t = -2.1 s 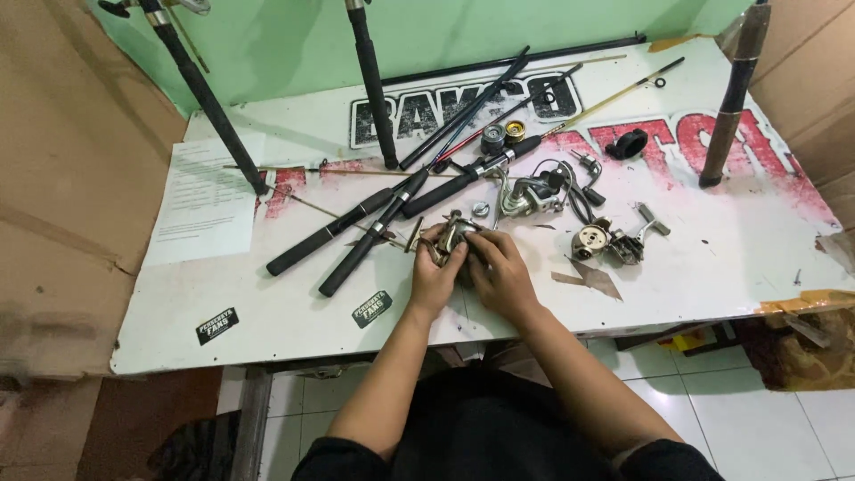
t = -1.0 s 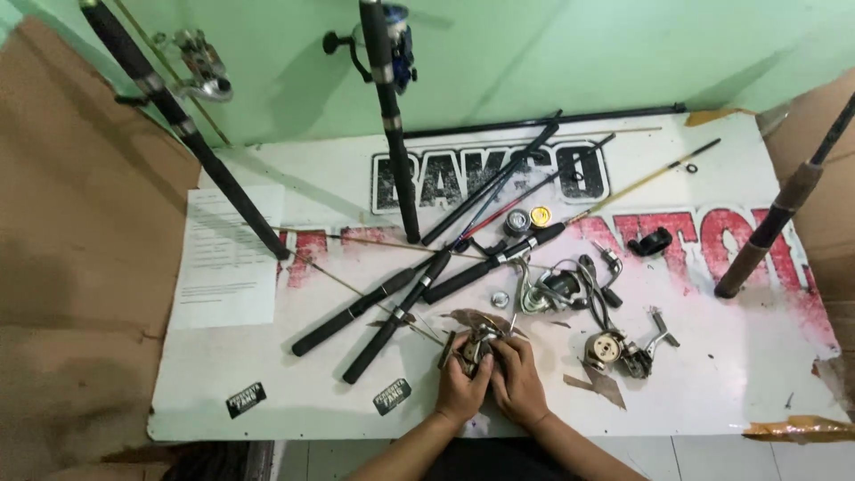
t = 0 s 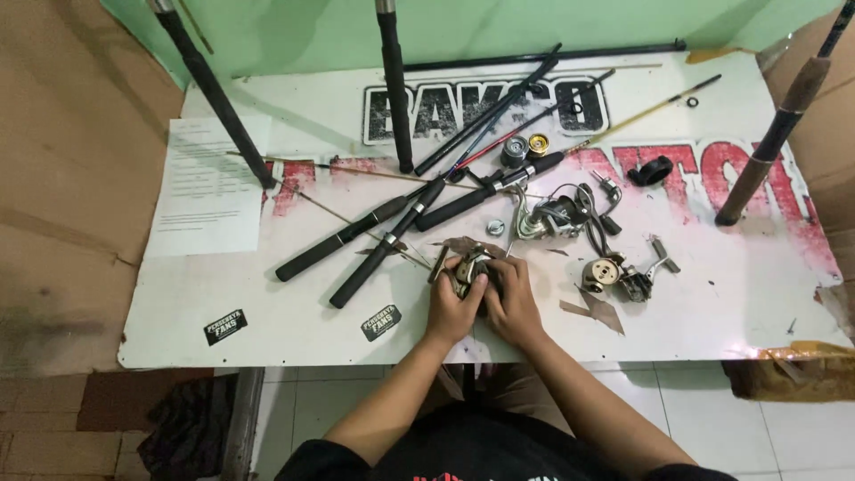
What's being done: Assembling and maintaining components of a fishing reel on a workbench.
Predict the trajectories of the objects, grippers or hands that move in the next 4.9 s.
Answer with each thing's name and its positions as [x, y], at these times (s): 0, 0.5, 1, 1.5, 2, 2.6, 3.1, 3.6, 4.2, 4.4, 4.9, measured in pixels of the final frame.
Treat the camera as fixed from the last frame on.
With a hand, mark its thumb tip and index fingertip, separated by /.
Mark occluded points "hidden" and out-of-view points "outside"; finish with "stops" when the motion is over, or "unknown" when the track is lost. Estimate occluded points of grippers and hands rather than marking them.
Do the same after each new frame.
silver and gold spinning reel: [469, 269] [469, 269] [472, 268] [471, 268] [476, 264] [478, 276] [478, 270] [480, 247] [495, 215] [495, 212] [493, 209]
gray cleaning cloth: [490, 281] [493, 284] [495, 286] [482, 292] [482, 292] [483, 300] [485, 301] [497, 270] [512, 233] [515, 227] [512, 224]
left hand: [490, 279]/[467, 260] [488, 278]/[466, 262] [488, 278]/[467, 260] [470, 270]/[468, 259] [461, 265]/[465, 255] [464, 271]/[468, 262] [462, 273]/[465, 260] [475, 267]/[466, 236] [488, 226]/[481, 196] [490, 219]/[481, 190] [483, 214]/[478, 189]
right hand: [486, 287]/[488, 264] [488, 288]/[488, 266] [487, 285]/[488, 262] [489, 286]/[484, 269] [492, 283]/[485, 271] [496, 286]/[490, 276] [500, 293]/[488, 277] [507, 260]/[496, 242] [522, 222]/[517, 197] [528, 218]/[527, 190] [525, 216]/[519, 193]

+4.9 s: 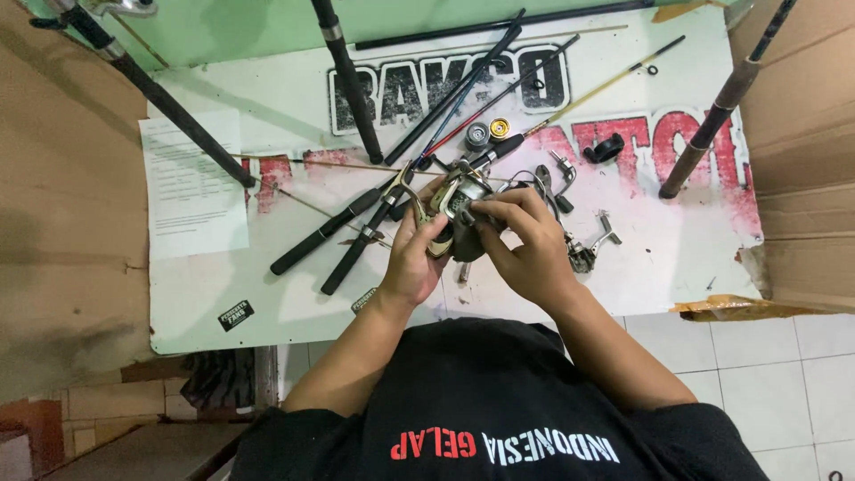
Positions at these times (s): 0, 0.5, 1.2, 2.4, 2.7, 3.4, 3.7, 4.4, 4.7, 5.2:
gray cleaning cloth: [466, 232] [467, 236] [464, 242] [468, 240] [465, 238] [475, 232] [477, 229] [504, 221] [497, 221] [503, 207]
left hand: [442, 213]/[439, 176] [447, 216]/[441, 188] [446, 210]/[443, 191] [448, 205]/[448, 188] [447, 203]/[449, 185] [450, 202]/[452, 183] [452, 204]/[449, 182] [421, 201]/[431, 188] [431, 202]/[440, 190] [436, 215]/[444, 201]
right hand: [482, 219]/[472, 203] [480, 216]/[469, 204] [477, 233]/[467, 221] [481, 224]/[473, 211] [477, 227]/[465, 219] [493, 212]/[476, 203] [495, 210]/[478, 202] [516, 203]/[518, 186] [493, 216]/[497, 184] [504, 205]/[530, 181]

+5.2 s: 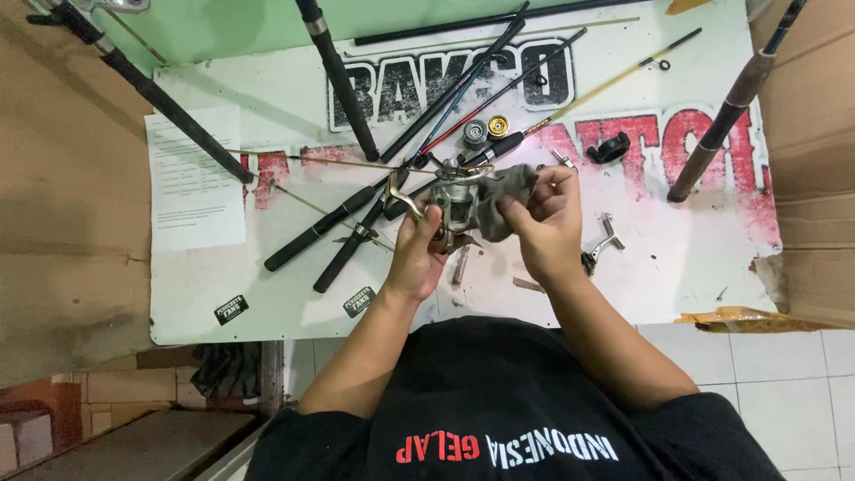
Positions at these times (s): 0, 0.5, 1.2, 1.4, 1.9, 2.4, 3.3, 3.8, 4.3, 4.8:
gray cleaning cloth: [504, 200] [475, 204] [497, 209] [489, 221] stops
left hand: [436, 207]/[445, 193] [441, 202]/[454, 189] [442, 203]/[456, 201] [434, 205]/[451, 202] [448, 205]/[447, 197] [448, 206]/[443, 199] [455, 205]/[455, 191] [447, 204]/[443, 188] stops
right hand: [505, 198]/[532, 174] [484, 211]/[481, 199] [499, 218]/[489, 210] [485, 229]/[477, 220] [476, 227]/[473, 222] [473, 222]/[469, 215] [480, 214]/[477, 207] [472, 216]/[470, 208] [482, 215]/[474, 209] [480, 212]/[474, 206]

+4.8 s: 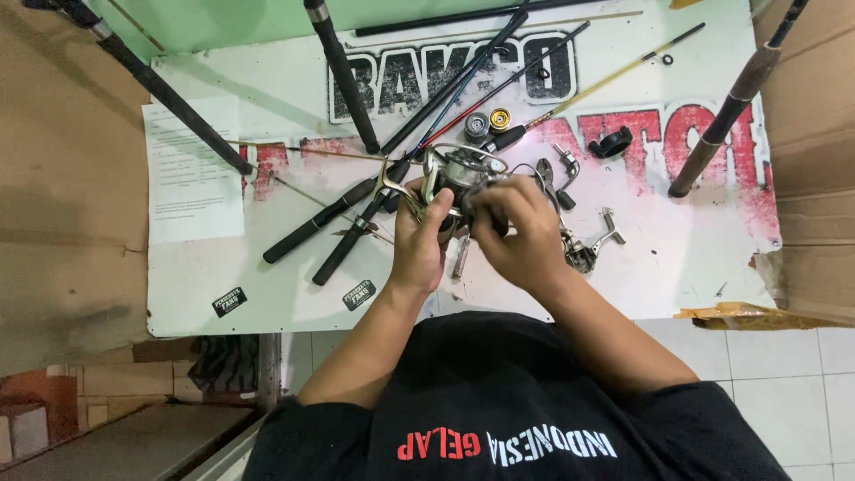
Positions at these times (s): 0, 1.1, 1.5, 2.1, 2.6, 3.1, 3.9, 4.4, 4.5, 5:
left hand: [442, 191]/[440, 183] [438, 197]/[437, 190] [438, 190]/[435, 183] [440, 198]/[435, 176] [441, 201]/[435, 180] [440, 198]/[432, 177] [443, 205]/[436, 180] [446, 203]/[441, 178] [442, 202]/[434, 176] [435, 184]/[433, 167]
right hand: [479, 205]/[474, 198] [482, 200]/[470, 194] [468, 208]/[456, 200] [479, 203]/[470, 195] [475, 210]/[468, 200] [469, 216]/[460, 210] [473, 214]/[464, 208] [475, 210]/[464, 204] [469, 215]/[458, 208] [472, 205]/[465, 192]

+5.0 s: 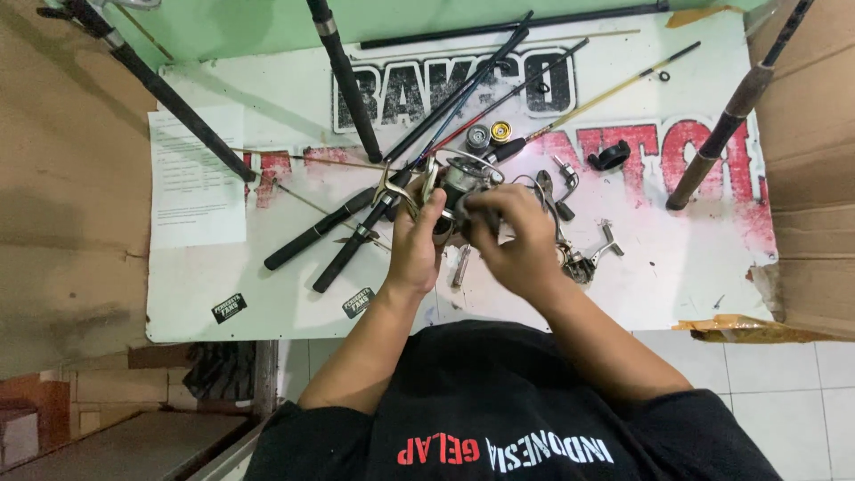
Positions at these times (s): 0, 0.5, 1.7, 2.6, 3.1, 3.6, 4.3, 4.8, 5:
silver and gold spinning reel: [453, 187] [450, 191] [418, 204] [427, 206] [443, 205] stops
gray cleaning cloth: [480, 218] [491, 227] hidden [496, 252] stops
round silver and black drag knob: hidden hidden hidden [481, 196] [502, 185] [488, 198] [492, 205] [489, 207] [487, 197]
left hand: [438, 191]/[435, 174] [429, 193]/[429, 182] [414, 209]/[390, 190] [425, 216]/[404, 191] [439, 213]/[420, 181] [439, 222]/[421, 185] [451, 231]/[428, 191] [449, 226]/[430, 188] [441, 218]/[426, 184]
right hand: [474, 212]/[467, 199] [499, 215]/[485, 204] [467, 228]/[464, 217] [466, 202]/[465, 179] [504, 207]/[508, 173] [485, 213]/[487, 182] [489, 214]/[492, 192] [486, 218]/[487, 192] [490, 214]/[493, 183]

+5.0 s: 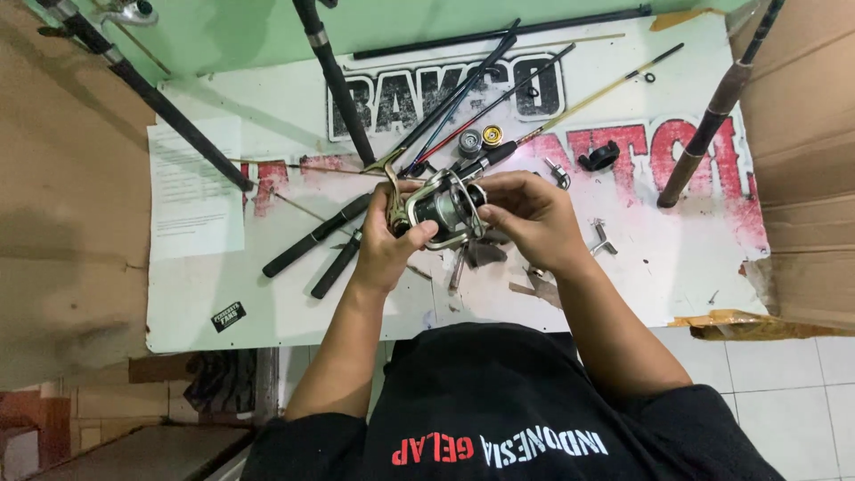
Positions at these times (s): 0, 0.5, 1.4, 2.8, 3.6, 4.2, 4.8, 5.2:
silver and gold spinning reel: [436, 214] [436, 212] [440, 222] [444, 228] [447, 226] [445, 228] [441, 226] [451, 232]
round silver and black drag knob: [477, 199] [477, 201] [478, 216] [480, 224] [483, 221] [480, 221] [473, 220] [488, 229]
left hand: [432, 220]/[418, 188] [434, 218]/[419, 189] [436, 227]/[421, 196] [446, 241]/[432, 200] [446, 241]/[434, 200] [446, 243]/[434, 204] [437, 233]/[427, 200] [452, 248]/[441, 206]
right hand: [481, 215]/[483, 185] [474, 212]/[476, 190] [475, 222]/[473, 215] [478, 220]/[482, 222] [483, 216]/[479, 216] [481, 227]/[478, 213] [476, 229]/[466, 209] [486, 218]/[490, 235]

